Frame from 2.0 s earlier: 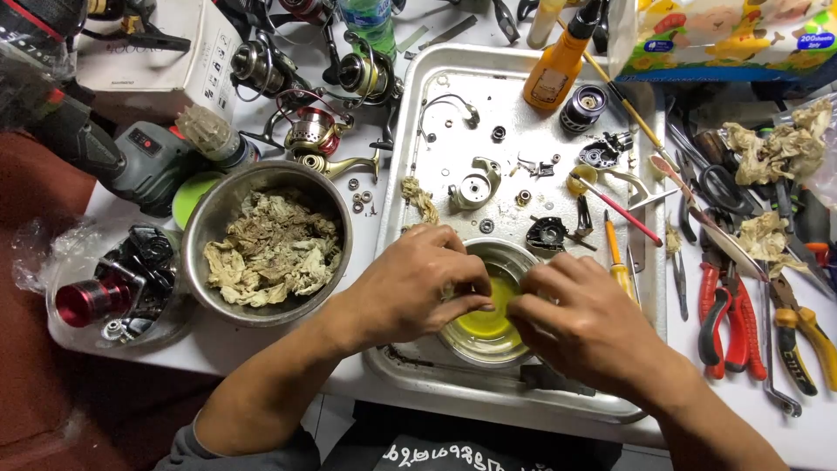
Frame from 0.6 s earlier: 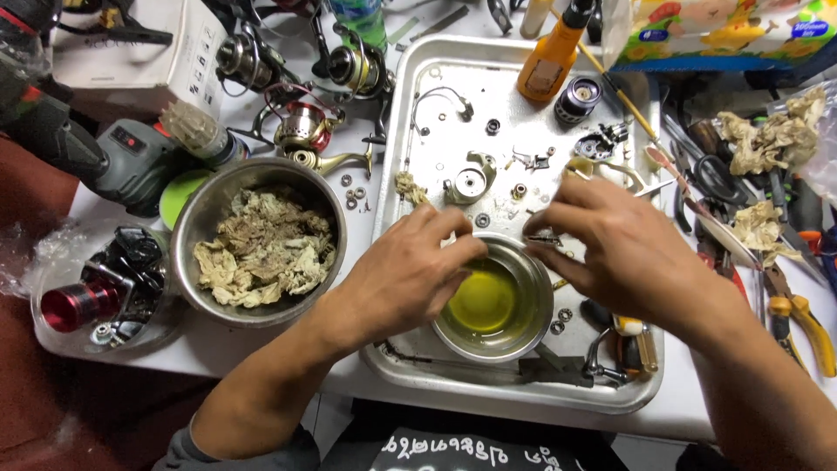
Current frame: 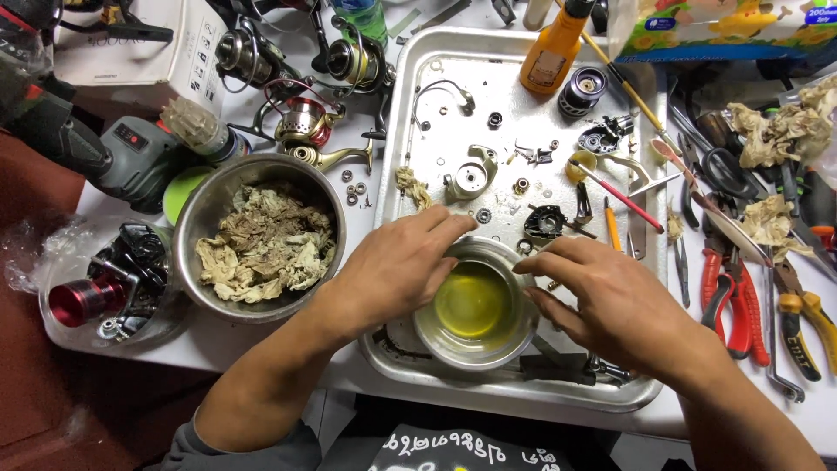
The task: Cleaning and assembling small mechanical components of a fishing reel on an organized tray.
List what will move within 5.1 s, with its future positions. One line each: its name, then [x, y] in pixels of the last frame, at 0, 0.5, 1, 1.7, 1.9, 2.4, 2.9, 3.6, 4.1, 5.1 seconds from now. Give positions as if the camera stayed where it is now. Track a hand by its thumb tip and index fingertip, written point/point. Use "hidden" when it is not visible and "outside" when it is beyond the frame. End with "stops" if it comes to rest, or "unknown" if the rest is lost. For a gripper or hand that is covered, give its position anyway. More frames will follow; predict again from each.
small steel bowl of yellow liquid: [475, 305] [430, 321] stops
dark drive gear with shaft: hidden [517, 257] [517, 257] [504, 269] [514, 273] [518, 274] [552, 259] [525, 274] [515, 286] [475, 238]
left hand: [451, 263]/[470, 226] [439, 264]/[451, 251] [461, 289]/[450, 273] [476, 283]/[465, 264] [474, 278]/[468, 259] [474, 277]/[471, 256] [467, 275]/[467, 242] [505, 303]/[505, 246] [507, 323]/[518, 261] [473, 252]/[470, 234]
right hand: [527, 296]/[517, 273] [522, 328]/[501, 302] [552, 260]/[551, 236] [528, 269]/[526, 250] [527, 283]/[525, 255] [527, 292]/[535, 267] [561, 261]/[535, 262] [536, 266]/[509, 285] [524, 275]/[485, 279] [545, 253]/[543, 237]

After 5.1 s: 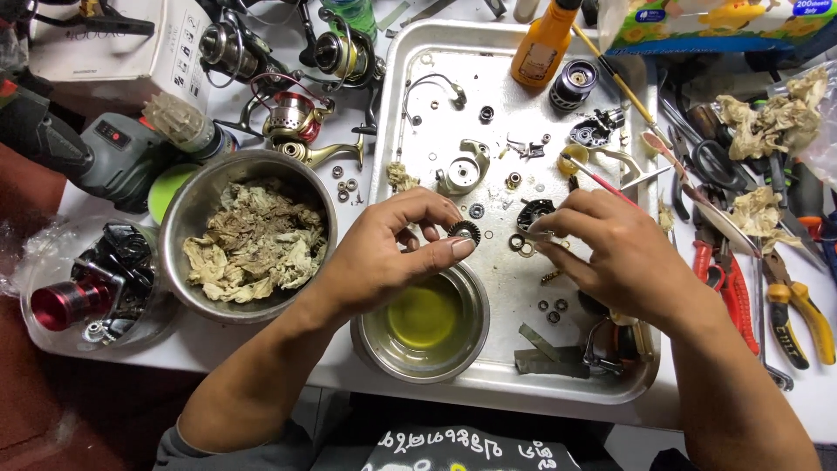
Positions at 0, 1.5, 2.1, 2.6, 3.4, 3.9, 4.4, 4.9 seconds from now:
small steel bowl of yellow liquid: [424, 319] [424, 319] [475, 317] stops
dark drive gear with shaft: [464, 234] [461, 220] [487, 237] [484, 237] [483, 251] [484, 252] [483, 257] [460, 307]
brass pinion gear: [549, 276] [498, 310] [493, 300] [483, 301] stops
left hand: [463, 248]/[460, 230] [469, 234]/[460, 212] [485, 250]/[483, 231] [487, 251]/[481, 233] [489, 272]/[481, 244] [491, 272]/[481, 243] [489, 276]/[482, 246] [451, 328]/[448, 301]
right hand: [536, 249]/[533, 232] [505, 323]/[495, 311] [506, 315]/[513, 298] [523, 292]/[528, 276] [545, 265]/[541, 242] [539, 255]/[542, 235] [537, 261]/[537, 242] [535, 256]/[536, 245]

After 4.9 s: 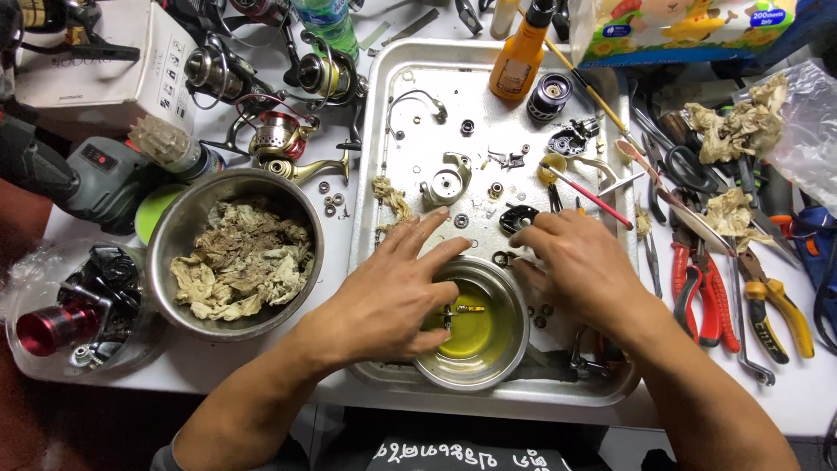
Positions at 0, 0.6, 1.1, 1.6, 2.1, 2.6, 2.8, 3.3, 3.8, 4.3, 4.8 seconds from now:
dark drive gear with shaft: [447, 315] [446, 312] [461, 291] [434, 226] [431, 222] [430, 237] [432, 239] [432, 239] [432, 239] hidden hidden
small dark metal ring with tab: [501, 259] [501, 259] [501, 259] [501, 259] [501, 259] [501, 259] [501, 259] [510, 263] [520, 266] [529, 269] [533, 280]
left hand: [439, 337]/[436, 310] [438, 328]/[439, 296] [462, 306]/[451, 276] [437, 247]/[428, 218] [432, 238]/[426, 214] [430, 251]/[426, 229] [422, 249]/[425, 214] [430, 248]/[423, 206] [440, 240]/[429, 201] [462, 282]/[460, 257] [460, 274]/[463, 250]
right hand: [520, 263]/[520, 252] [520, 274]/[521, 252] [510, 271]/[523, 261] [514, 277]/[521, 249] [513, 283]/[528, 260] [523, 282]/[524, 262] [525, 283]/[522, 260] [525, 281]/[518, 265] [527, 272]/[517, 259] [541, 280]/[541, 258] [544, 280]/[548, 268]

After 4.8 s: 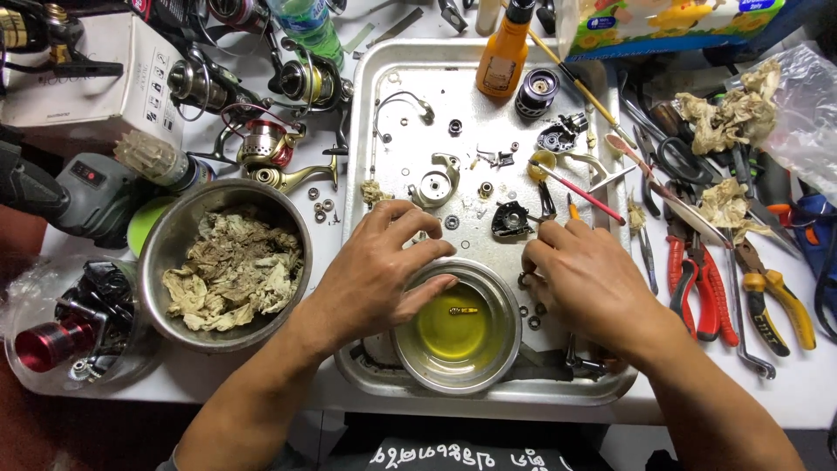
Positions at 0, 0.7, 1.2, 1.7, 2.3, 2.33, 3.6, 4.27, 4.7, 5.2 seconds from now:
small dark metal ring with tab: [524, 280] [479, 268] [460, 253] [452, 256] hidden hidden hidden hidden hidden [446, 254]
crumpled stained tissue: [726, 208] [726, 208] [721, 203] [753, 207] [470, 274] [469, 275] [462, 288] [467, 273] [477, 274] [482, 248]
left hand: [448, 278]/[450, 253] [468, 279]/[464, 273] [444, 258]/[440, 262] [439, 260]/[428, 270] [440, 292]/[447, 277] [439, 292]/[444, 277] [432, 282]/[438, 271] [438, 278]/[442, 264] [440, 271]/[441, 258] [439, 268]/[438, 263]
right hand: [536, 279]/[540, 267] [489, 267]/[496, 267] [718, 191]/[752, 201] [758, 208]/[762, 208] [458, 292]/[455, 260] [458, 289]/[458, 264] [464, 280]/[461, 284] [461, 263]/[463, 273] [464, 258]/[485, 278] [490, 240]/[489, 204]

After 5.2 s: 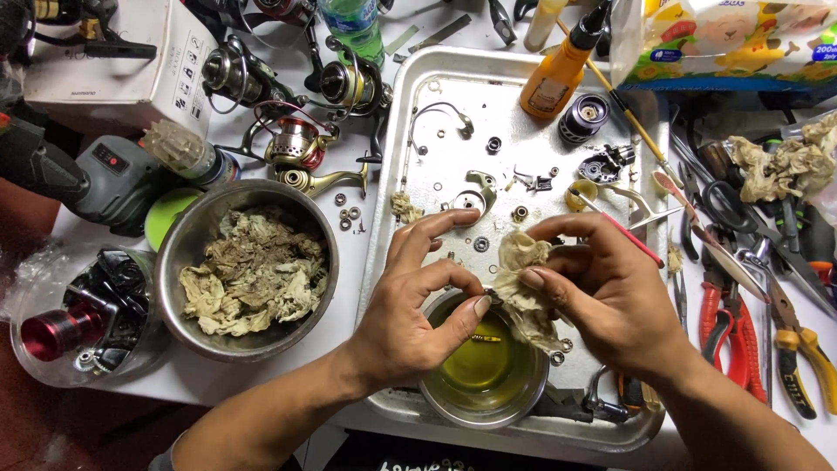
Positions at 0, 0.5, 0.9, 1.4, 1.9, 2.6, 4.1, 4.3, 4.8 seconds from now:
crumpled stained tissue: [524, 288] [503, 321] [499, 330] [494, 317] [488, 312] [481, 302] [481, 307] [481, 298] [477, 297]
left hand: [480, 308]/[479, 301] [479, 312]/[478, 296] [482, 305]/[479, 294] [482, 301]/[480, 288] [482, 302]/[474, 283] [487, 312]/[484, 289] [492, 317]/[489, 306] [492, 314]/[494, 295] [486, 308]/[489, 290]
right hand: [533, 280]/[534, 240] [506, 303]/[500, 296] [499, 320]/[508, 318] [511, 302]/[514, 293] [510, 294]/[500, 301] [509, 298]/[507, 293] [510, 318]/[512, 309] [512, 304]/[514, 300] [508, 311]/[508, 299]

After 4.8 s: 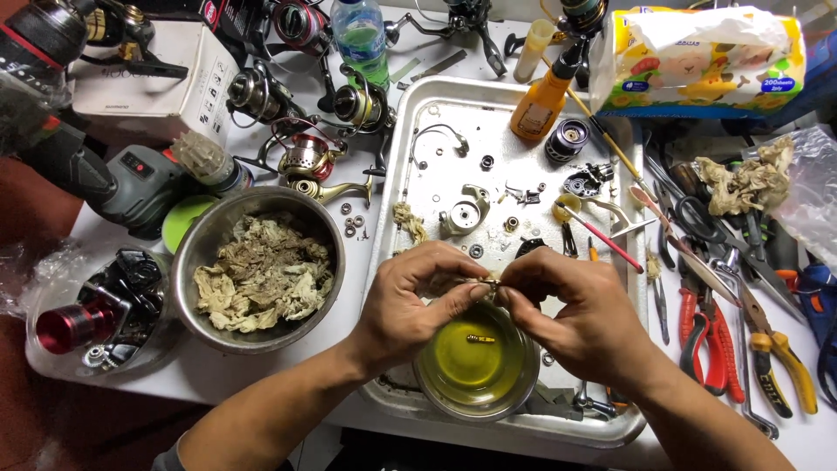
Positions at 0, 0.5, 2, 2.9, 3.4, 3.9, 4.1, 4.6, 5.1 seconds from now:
left hand: [482, 293]/[484, 277] [476, 296]/[484, 271] [481, 299]/[481, 293] [479, 281]/[491, 265] [481, 278]/[484, 263] [487, 280]/[487, 279] [473, 264]/[482, 264] [482, 277]/[484, 267] [489, 300]/[495, 287]
right hand: [501, 299]/[501, 289] [505, 295]/[505, 285] [498, 296]/[496, 289] [511, 272]/[512, 274] [497, 293]/[490, 293] [502, 278]/[497, 290] [502, 280]/[498, 284] [502, 280]/[495, 280] [502, 296]/[502, 292]

